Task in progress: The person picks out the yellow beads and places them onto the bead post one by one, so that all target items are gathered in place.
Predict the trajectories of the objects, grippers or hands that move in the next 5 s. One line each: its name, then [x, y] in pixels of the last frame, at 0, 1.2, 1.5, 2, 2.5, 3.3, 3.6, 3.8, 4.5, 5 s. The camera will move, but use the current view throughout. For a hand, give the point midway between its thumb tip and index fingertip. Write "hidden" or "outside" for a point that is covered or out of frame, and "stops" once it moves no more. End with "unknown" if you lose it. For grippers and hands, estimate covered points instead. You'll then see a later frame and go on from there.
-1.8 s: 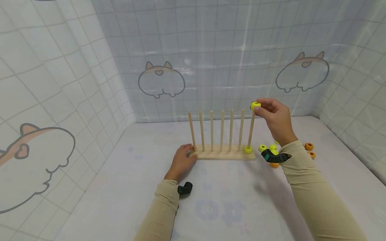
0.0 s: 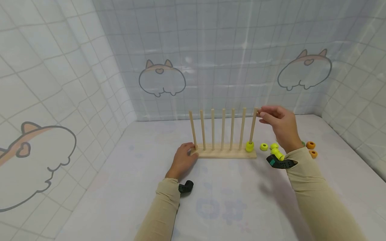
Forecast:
right hand: [257, 111] [277, 135] [281, 139] [285, 143] [287, 151] [285, 155] [284, 156] [283, 157] [279, 159] [279, 159]

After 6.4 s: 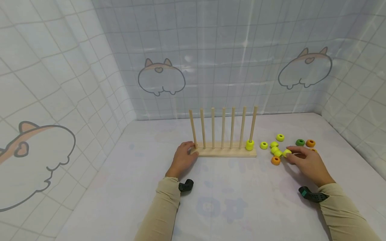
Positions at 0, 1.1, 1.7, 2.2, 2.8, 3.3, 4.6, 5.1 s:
yellow bead: [287, 153] [289, 151] [289, 149] [286, 149] [283, 149] [281, 148] [268, 137] [267, 131]
right hand: [283, 152] [283, 149] [283, 148] [282, 147] [280, 147] [277, 147] [264, 135] [262, 129]

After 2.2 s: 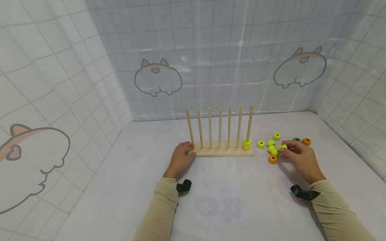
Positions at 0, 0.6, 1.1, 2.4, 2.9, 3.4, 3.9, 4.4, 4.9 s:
yellow bead: [282, 147] [280, 148] [278, 147] [265, 136] [263, 130] [262, 128] [262, 126] [261, 122] [259, 117]
right hand: [278, 146] [276, 146] [274, 146] [260, 134] [259, 128] [258, 127] [257, 124] [256, 120] [254, 115]

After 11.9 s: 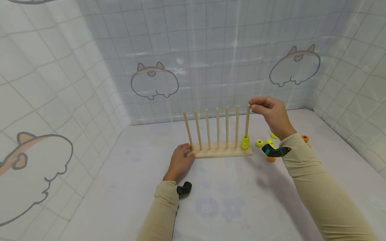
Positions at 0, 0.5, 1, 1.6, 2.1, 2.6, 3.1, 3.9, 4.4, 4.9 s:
right hand: [247, 103] [257, 113] [261, 124] [270, 133] [275, 138] [275, 144] [275, 147] [272, 149] stops

